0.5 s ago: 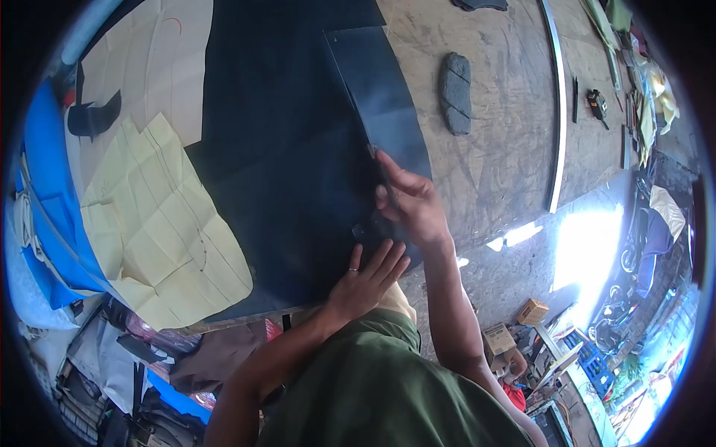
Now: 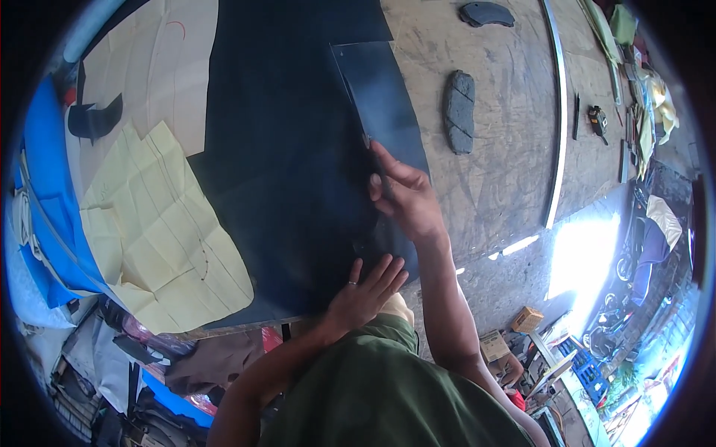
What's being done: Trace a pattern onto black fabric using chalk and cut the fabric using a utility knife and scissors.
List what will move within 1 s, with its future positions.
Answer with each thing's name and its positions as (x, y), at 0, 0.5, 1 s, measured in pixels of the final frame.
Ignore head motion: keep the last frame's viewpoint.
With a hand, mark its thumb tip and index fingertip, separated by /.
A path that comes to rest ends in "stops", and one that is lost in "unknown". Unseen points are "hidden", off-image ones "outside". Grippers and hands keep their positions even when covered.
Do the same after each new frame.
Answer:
dark utility knife: (374, 161) (369, 140) (362, 124)
right hand: (375, 186)/(370, 147) (368, 158)/(366, 123) (363, 140)/(360, 107)

